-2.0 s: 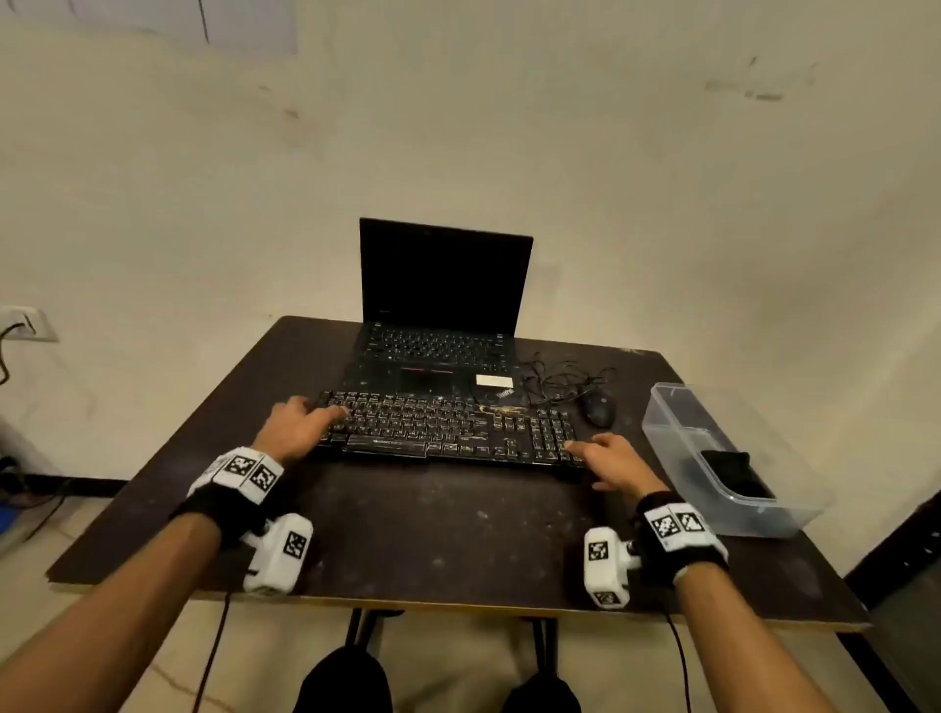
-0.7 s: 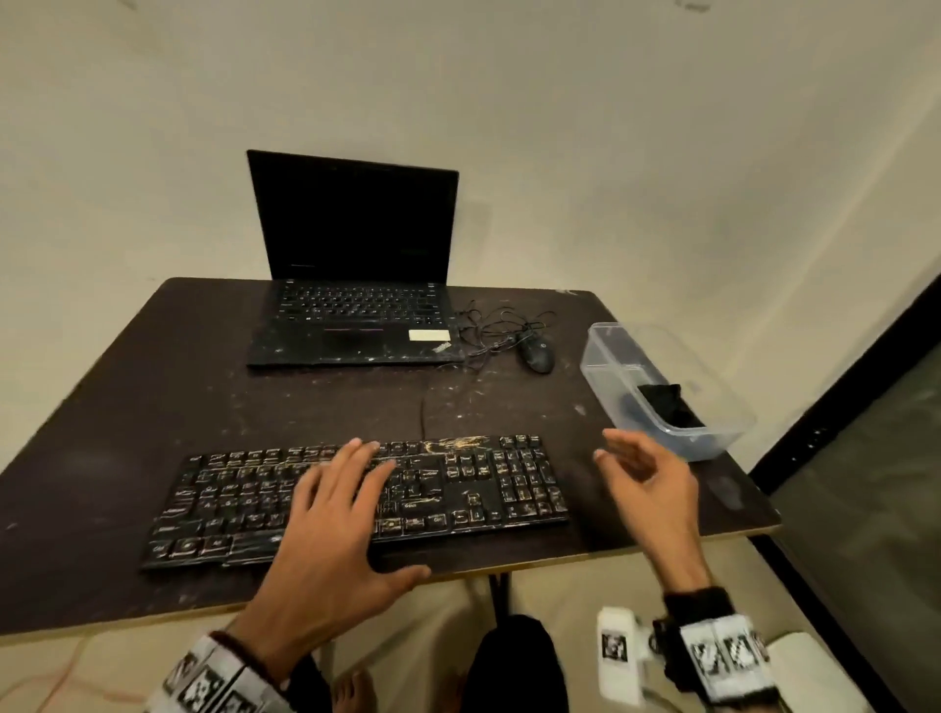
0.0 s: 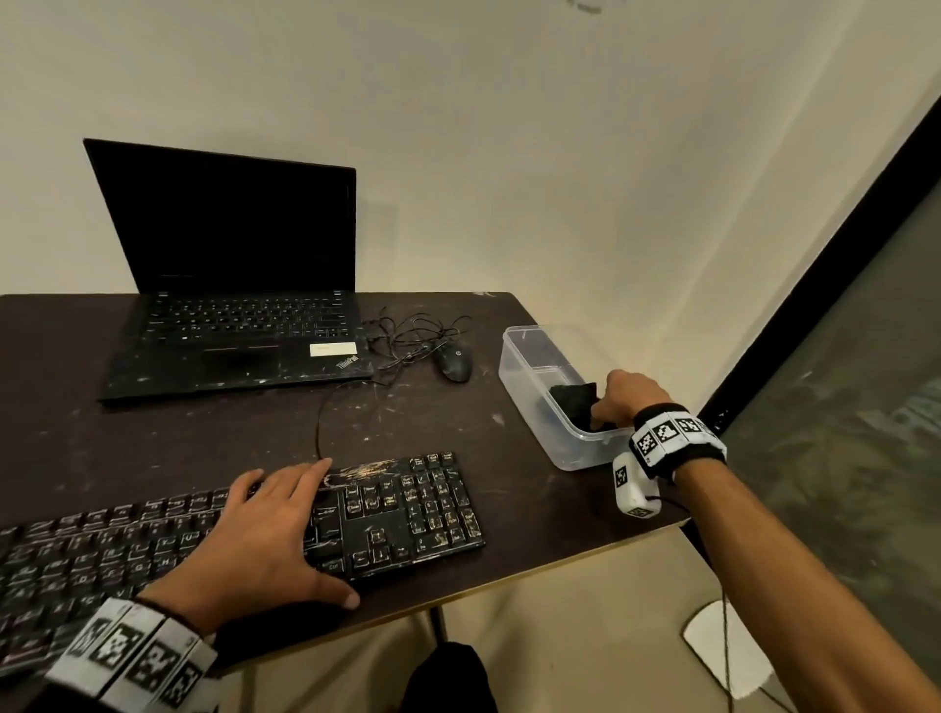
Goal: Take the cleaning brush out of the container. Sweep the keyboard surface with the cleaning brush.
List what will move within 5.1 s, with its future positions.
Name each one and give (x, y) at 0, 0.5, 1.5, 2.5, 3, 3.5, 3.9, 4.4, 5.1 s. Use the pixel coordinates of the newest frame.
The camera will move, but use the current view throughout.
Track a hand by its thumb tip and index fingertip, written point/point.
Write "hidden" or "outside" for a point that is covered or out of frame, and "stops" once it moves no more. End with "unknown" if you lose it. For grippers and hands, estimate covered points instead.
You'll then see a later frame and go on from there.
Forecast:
black cleaning brush: (579, 406) (576, 394) (444, 495) (487, 463) (476, 453) (469, 455) (455, 452) (443, 450) (436, 434)
left hand: (371, 593)/(329, 448) (368, 588)/(327, 447) (325, 630)/(306, 470) (370, 598)/(311, 473) (386, 574)/(308, 501) (384, 572)/(310, 495) (382, 574)/(315, 479) (387, 576)/(317, 480) (384, 571)/(309, 518)
right hand: (599, 414)/(612, 398) (584, 407)/(603, 384) (449, 478)/(434, 467) (476, 477)/(483, 447) (463, 468)/(471, 438) (456, 463)/(463, 445) (441, 470)/(444, 453) (434, 472)/(426, 440) (430, 458)/(434, 442)

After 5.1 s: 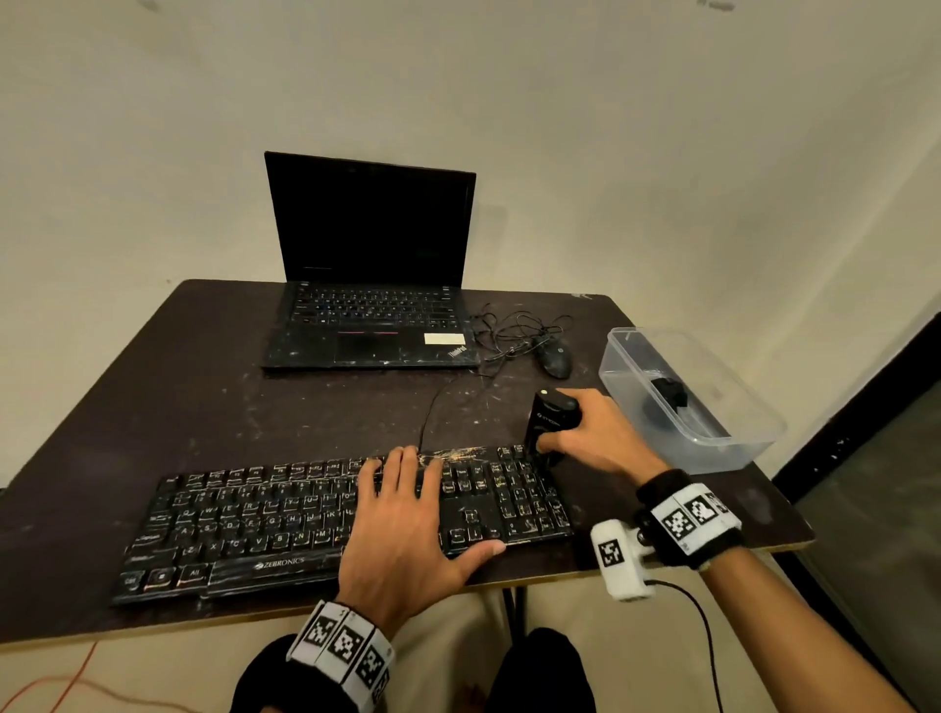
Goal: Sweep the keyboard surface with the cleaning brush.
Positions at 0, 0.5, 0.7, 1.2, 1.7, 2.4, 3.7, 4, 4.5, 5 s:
black cleaning brush: (550, 422) (546, 411) (545, 416) (554, 410) (551, 420) (545, 419) (527, 418) (525, 424) (523, 414) (509, 427)
left hand: (501, 541)/(428, 487) (502, 540)/(428, 477) (502, 541)/(428, 474) stops
right hand: (541, 445)/(546, 429) (535, 434)/(540, 421) (539, 435)/(544, 423) (541, 433)/(545, 419) (540, 439)/(547, 428) (541, 439)/(544, 427) (525, 445)/(521, 430) (521, 449)/(515, 432) (517, 440)/(516, 426) (508, 451)/(505, 439)

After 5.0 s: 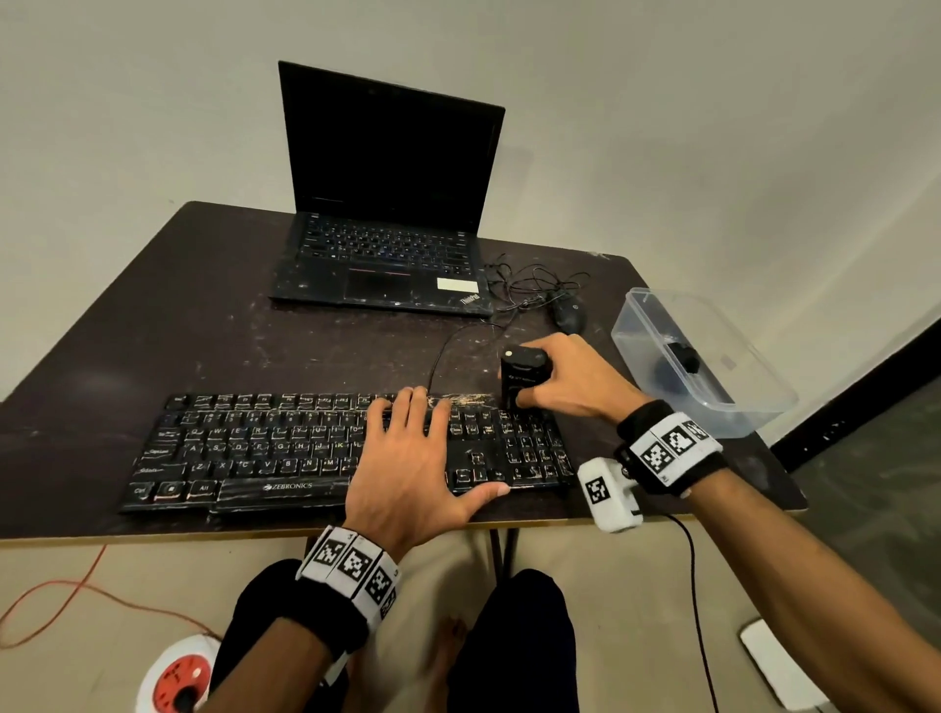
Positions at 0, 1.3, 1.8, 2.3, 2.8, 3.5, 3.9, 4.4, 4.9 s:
black cleaning brush: (522, 375) (520, 372) (528, 370) (523, 370) (537, 364) (521, 368) (515, 361) (502, 362) (501, 360)
left hand: (506, 481)/(435, 408) (506, 481)/(436, 401) (507, 485)/(437, 405) (507, 484)/(437, 404) (508, 483)/(438, 403) (506, 482)/(436, 403) (506, 483)/(435, 404) (507, 482)/(435, 398) (436, 491)/(373, 390)
right hand: (519, 398)/(517, 386) (517, 395)/(510, 379) (529, 392)/(526, 381) (521, 392)/(518, 381) (533, 391)/(525, 378) (523, 392)/(514, 378) (511, 388)/(506, 372) (498, 390)/(487, 374) (498, 384)/(495, 369)

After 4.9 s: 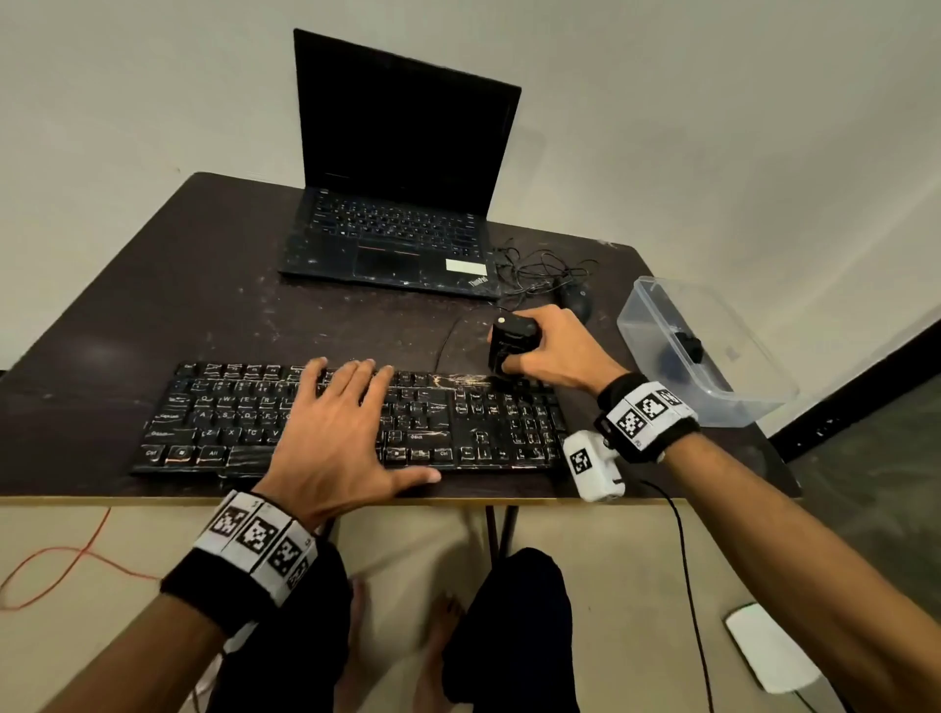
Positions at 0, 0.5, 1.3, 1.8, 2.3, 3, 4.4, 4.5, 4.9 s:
black cleaning brush: (512, 344) (503, 344) (481, 356) (467, 356) (460, 350) (450, 361) (460, 345) (466, 340) (472, 340)
left hand: (446, 468)/(384, 369) (439, 473)/(374, 390) (437, 472)/(373, 389) (436, 468)/(372, 387) (439, 472)/(378, 388) (436, 472)/(376, 386) (439, 472)/(382, 383) stops
right hand: (508, 367)/(505, 353) (495, 367)/(487, 351) (480, 381)/(467, 364) (470, 376)/(457, 360) (461, 373)/(450, 361) (452, 391)/(435, 373) (452, 365)/(454, 354) (460, 364)/(465, 354) (462, 362)/(469, 356)

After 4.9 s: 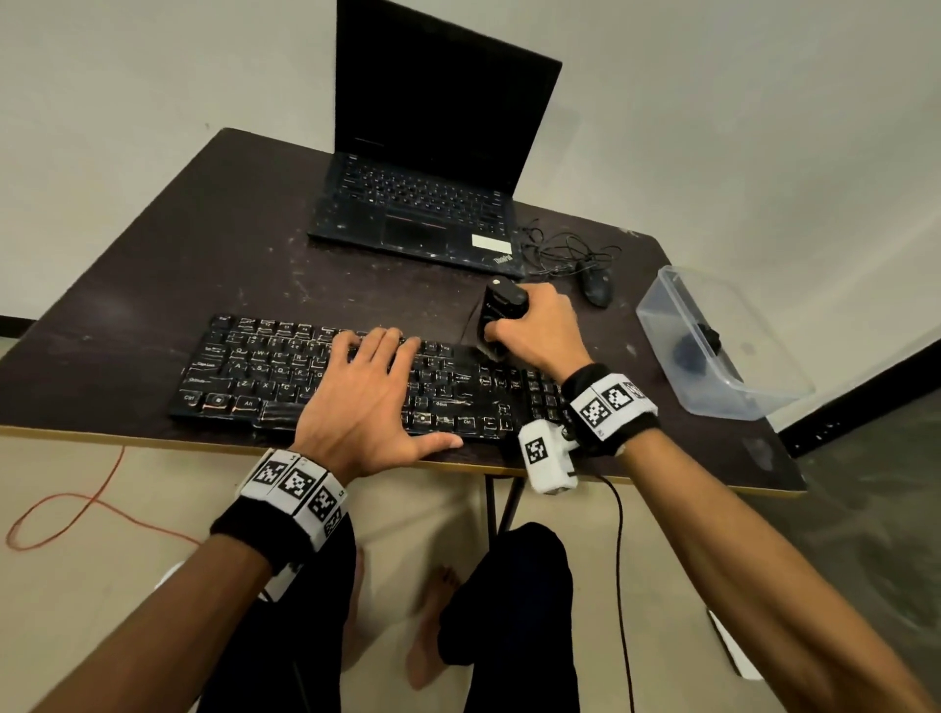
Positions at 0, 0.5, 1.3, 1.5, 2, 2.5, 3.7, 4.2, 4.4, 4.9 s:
black cleaning brush: (500, 313) (478, 325) (537, 335) (573, 324) (566, 345) (595, 345) (608, 371) (609, 381) (615, 396) (614, 400)
right hand: (488, 334)/(496, 329) (471, 346)/(481, 337) (533, 353)/(540, 351) (559, 347)/(571, 343) (562, 359)/(570, 350) (576, 362)/(587, 356) (589, 389)/(606, 391) (594, 393)/(610, 400) (600, 406)/(616, 413) (600, 409)/(616, 419)

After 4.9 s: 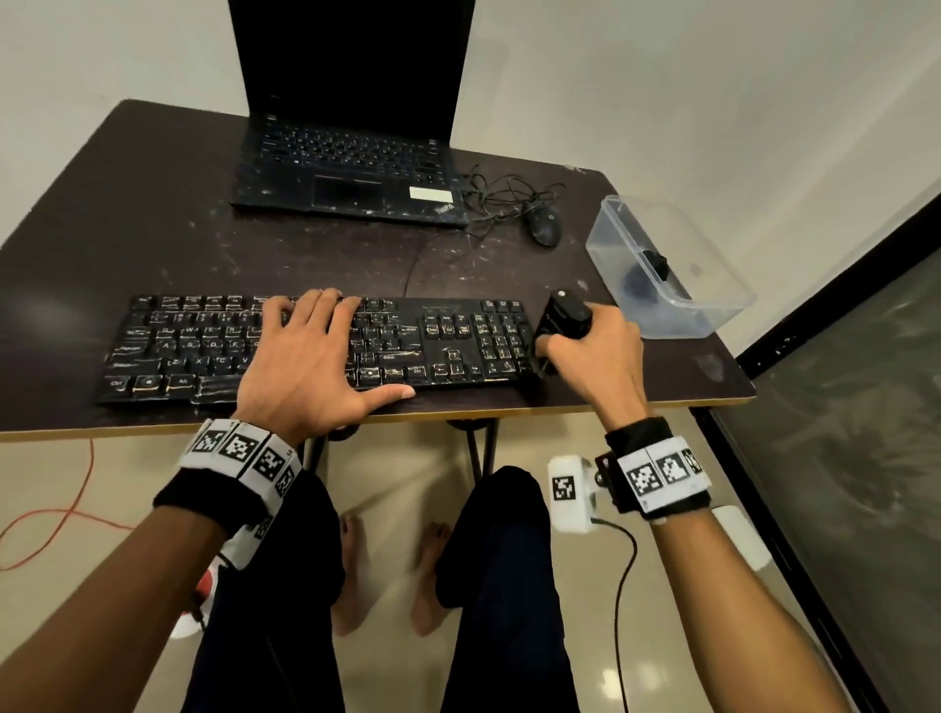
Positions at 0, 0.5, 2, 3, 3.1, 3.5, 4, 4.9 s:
black cleaning brush: (559, 326) (557, 322) (555, 340) (532, 332) (528, 339) (538, 337) (534, 342) (551, 315)
right hand: (546, 337)/(562, 345) (539, 338)/(556, 345) (535, 346)/(556, 359) (511, 344)/(529, 350) (509, 348)/(525, 354) (513, 350)/(529, 356) (516, 352)/(532, 355) (530, 326)/(549, 330)

